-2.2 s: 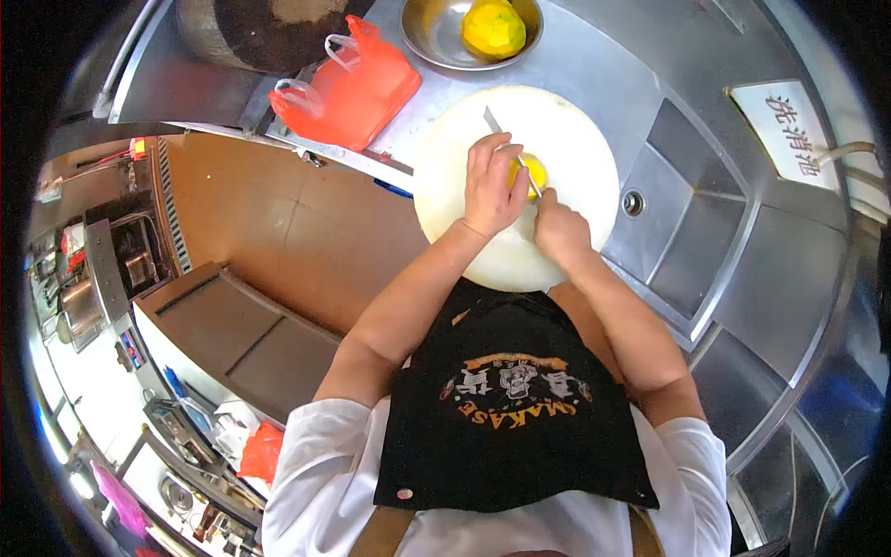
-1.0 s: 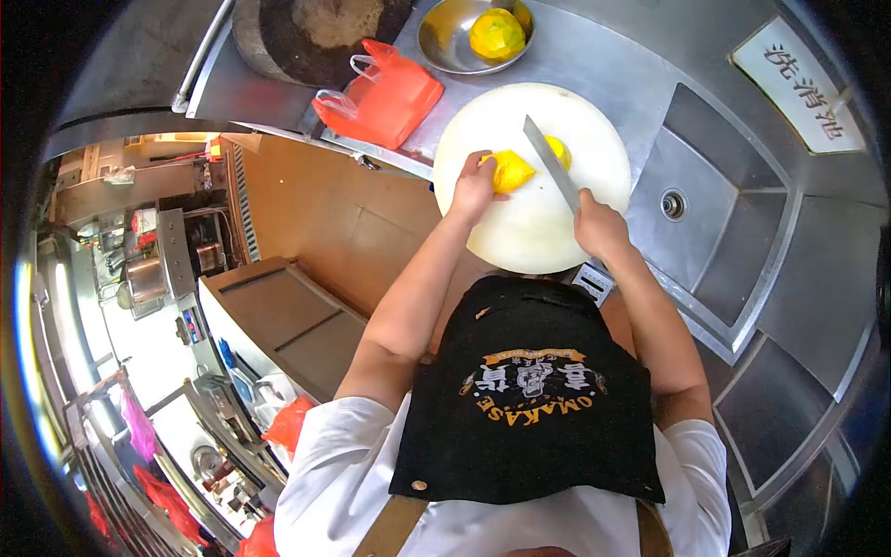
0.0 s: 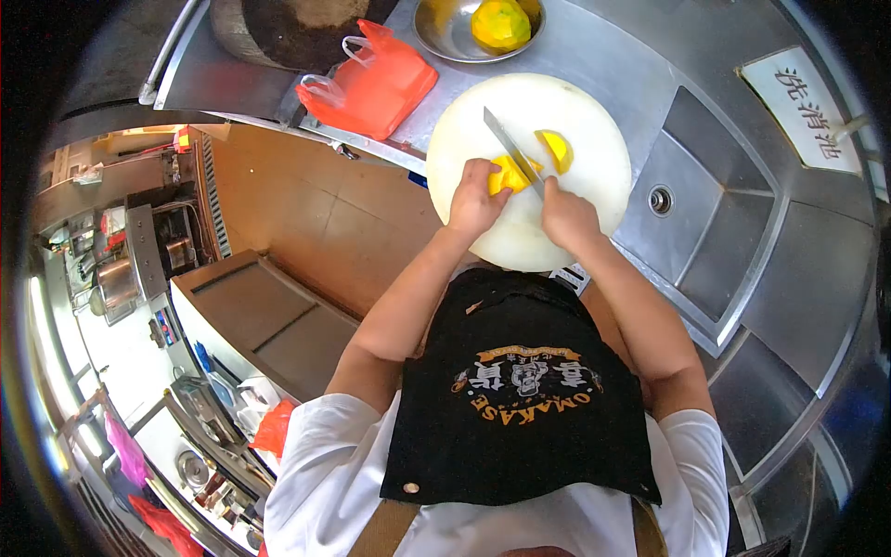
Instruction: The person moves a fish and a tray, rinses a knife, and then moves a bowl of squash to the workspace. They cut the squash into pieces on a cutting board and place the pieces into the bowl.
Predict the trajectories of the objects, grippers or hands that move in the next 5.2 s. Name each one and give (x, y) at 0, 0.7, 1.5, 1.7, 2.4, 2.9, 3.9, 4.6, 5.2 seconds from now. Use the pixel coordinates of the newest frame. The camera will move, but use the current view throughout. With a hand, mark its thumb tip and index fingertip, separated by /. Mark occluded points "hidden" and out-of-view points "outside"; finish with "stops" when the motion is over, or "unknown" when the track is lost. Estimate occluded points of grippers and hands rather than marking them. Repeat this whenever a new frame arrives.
steel cleaver: (515, 153) (496, 145) (489, 148) (493, 141) (484, 152) (628, 191) (502, 171) (487, 168) (484, 162)
peeled squash half: (510, 174) (501, 186) (496, 187) (492, 185) (487, 183) (515, 157) stops
left hand: (508, 189)/(497, 167) (509, 201)/(493, 177) (500, 195)/(495, 179) (497, 199)/(490, 181) (495, 195)/(488, 180) (555, 144)/(566, 125) (495, 187)/(486, 167) (487, 191)/(480, 174) (478, 203)/(469, 191)
right hand: (554, 207)/(553, 188) (537, 197)/(537, 181) (520, 205)/(524, 191) (521, 202)/(528, 185) (515, 206)/(520, 198) (609, 238)/(616, 233) (548, 228)/(547, 213) (528, 225)/(529, 209) (515, 220)/(523, 202)

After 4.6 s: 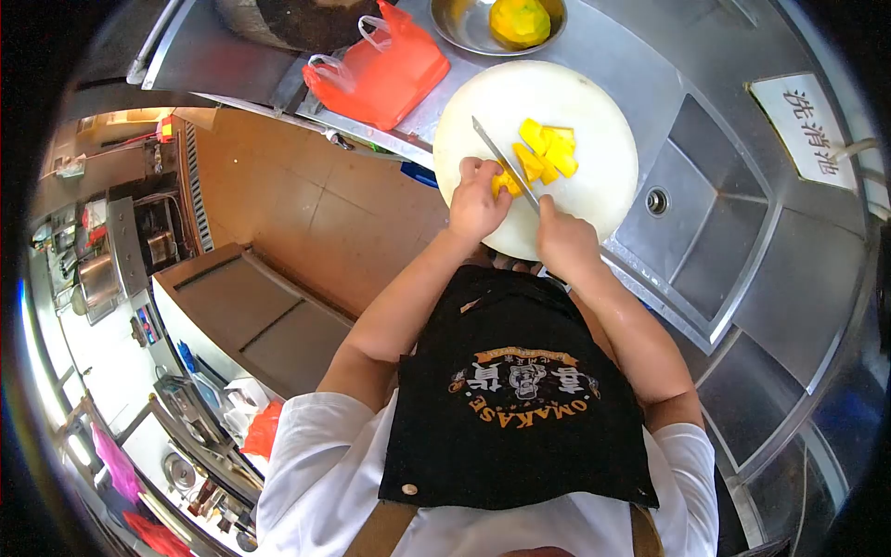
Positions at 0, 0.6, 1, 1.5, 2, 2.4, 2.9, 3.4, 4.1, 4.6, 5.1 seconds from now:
steel cleaver: (507, 166) (505, 160) (488, 164) (587, 140) (556, 184) (550, 154) (588, 76) (553, 191) (593, 169) (604, 195) (593, 177)
peeled squash half: (546, 152) (546, 152) (546, 152) (530, 155) (542, 159) (543, 147) (487, 17) stops
left hand: (504, 190)/(498, 172) (495, 202)/(486, 189) (496, 199)/(496, 193) (517, 201)/(513, 163) (559, 179)/(562, 146) (543, 135)/(540, 118) (508, 85)/(504, 58) (525, 145)/(526, 120) (542, 9)/outside (539, 9)/(519, 12) (530, 6)/(536, 10)
right hand: (547, 226)/(548, 210) (535, 221)/(543, 203) (522, 228)/(526, 213) (584, 194)/(586, 194) (549, 222)/(548, 217) (542, 200)/(541, 197) (592, 129)/(589, 125) (553, 233)/(550, 232) (588, 215)/(586, 216) (592, 237)/(588, 235) (586, 220)/(582, 220)

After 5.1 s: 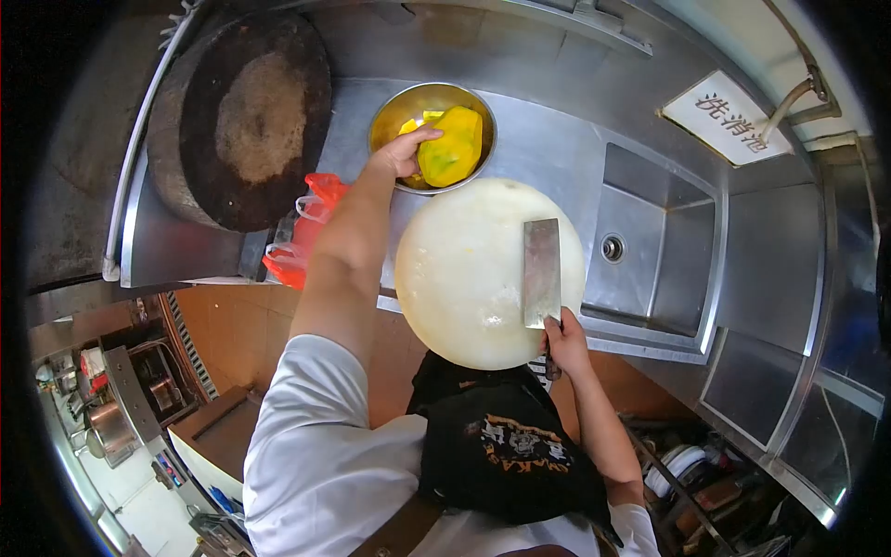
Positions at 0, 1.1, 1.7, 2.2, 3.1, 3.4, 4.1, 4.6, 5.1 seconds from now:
steel cleaver: (542, 277) (547, 275) (552, 276) (544, 268) (528, 257) (527, 285) (533, 271) (535, 312) (552, 281)
whole peeled yellow squash: (450, 146) (510, 288) (510, 288) (512, 287) (461, 288) (483, 294) (496, 294) (480, 306) (448, 295)
left hand: (440, 132)/(447, 128) (514, 315)/(512, 267) (514, 311)/(512, 265) (515, 311)/(515, 265) (470, 315)/(448, 271) (494, 314)/(483, 270) (501, 319)/(496, 280) (491, 323)/(479, 288) (436, 291)/(435, 275)
right hand: (547, 319)/(544, 319) (568, 328)/(573, 316) (573, 326)/(580, 322) (567, 317)/(572, 309) (552, 310)/(552, 290) (574, 334)/(566, 308) (557, 322)/(554, 297) (578, 359)/(572, 335) (572, 329)/(568, 308)

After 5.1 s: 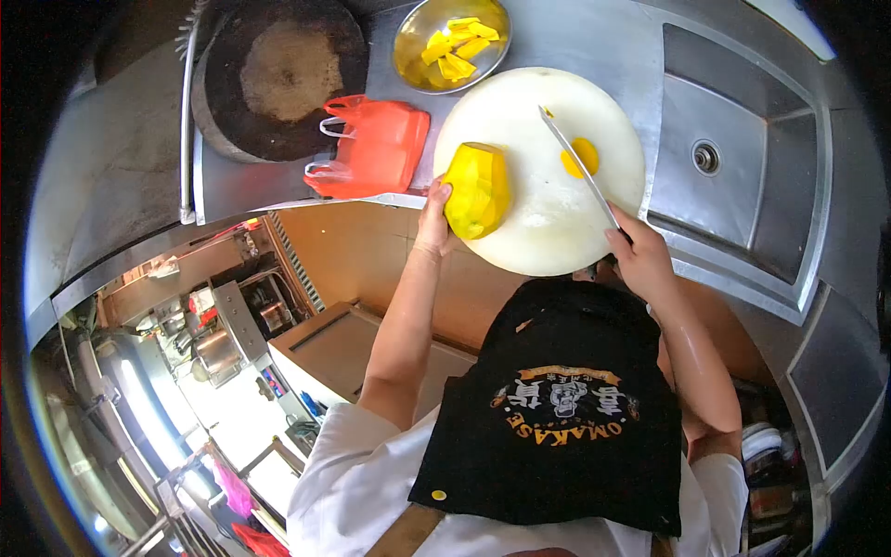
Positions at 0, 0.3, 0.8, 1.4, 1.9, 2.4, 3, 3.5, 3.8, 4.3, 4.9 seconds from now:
steel cleaver: (581, 170) (602, 181) (641, 174) (627, 288) (472, 545) (554, 319) (621, 169) (519, 155) (513, 160) (507, 159) (511, 172)
whole peeled yellow squash: (476, 191) (478, 192) (497, 198) (497, 198) (497, 198) (497, 198) (508, 187) (505, 191) (507, 186) stops
left hand: (448, 185)/(461, 171) (458, 180)/(465, 175) (606, 141)/(571, 112) (588, 269)/(565, 251) outside (539, 425)/(533, 421) (510, 192)/(465, 185) (507, 196)/(472, 179) stops
right hand: (608, 231)/(607, 205) (631, 243)/(626, 230) (662, 216)/(655, 215) (639, 306)/(639, 309) (497, 535)/(494, 533) (600, 336)/(596, 332) (658, 210)/(658, 196) (579, 218)/(582, 201) (571, 222)/(574, 207) (563, 218)/(570, 204) (556, 224)/(556, 212)

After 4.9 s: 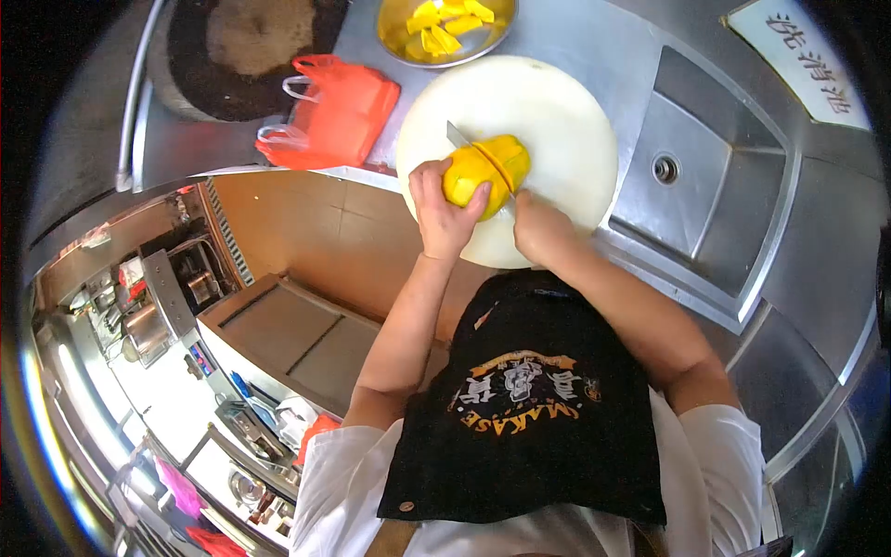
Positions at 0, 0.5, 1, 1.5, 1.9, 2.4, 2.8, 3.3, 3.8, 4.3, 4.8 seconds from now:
steel cleaver: (486, 162) (506, 158) (518, 153) (430, 183) (452, 196) (453, 172) (475, 161) (470, 183) (442, 206) (451, 201) (458, 186)
whole peeled yellow squash: (484, 174) (447, 177) (458, 178) (435, 205) (435, 205) (435, 193) (443, 200) (458, 213) (454, 219) (459, 218) (467, 211)
left hand: (479, 187)/(446, 163) (459, 173)/(411, 163) (484, 211)/(488, 177) (398, 215)/(375, 202) (426, 171)/(412, 140) (463, 205)/(429, 183) (473, 202)/(421, 182) (466, 227)/(436, 203) (465, 234)/(437, 223) (469, 235)/(444, 221) (473, 240)/(450, 223)
right hand: (526, 220)/(525, 208) (562, 194)/(556, 184) (557, 197)/(559, 183) (505, 227)/(505, 210) (501, 227)/(501, 208) (509, 204)/(510, 193) (526, 201)/(530, 188) (532, 233)/(533, 218) (515, 255)/(516, 242) (517, 257)/(520, 242) (515, 232)/(515, 214)

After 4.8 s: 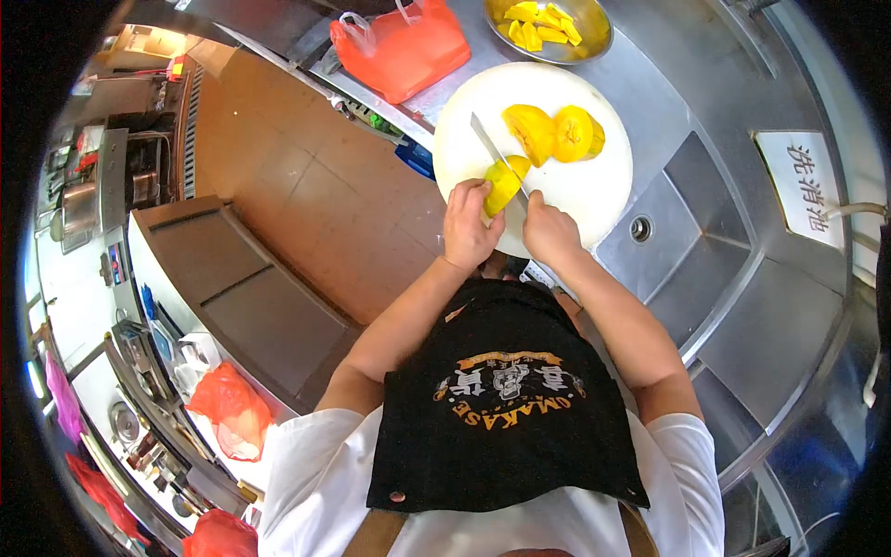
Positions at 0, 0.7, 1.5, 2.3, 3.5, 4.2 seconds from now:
steel cleaver: (501, 160) (498, 163) (512, 140) (594, 245) (542, 244) (614, 238)
whole peeled yellow squash: (504, 184) (495, 184) (479, 175) (560, 209) (549, 205) (556, 202)
left hand: (498, 212)/(490, 186) (487, 205)/(479, 192) (463, 149)/(454, 137) (546, 221)/(552, 200) (542, 218)/(510, 178) (551, 228)/(551, 205)
right hand: (538, 220)/(540, 206) (553, 229)/(553, 214) (552, 189)/(553, 180) (603, 284)/(600, 280) (552, 274)/(564, 266) (626, 284)/(632, 274)

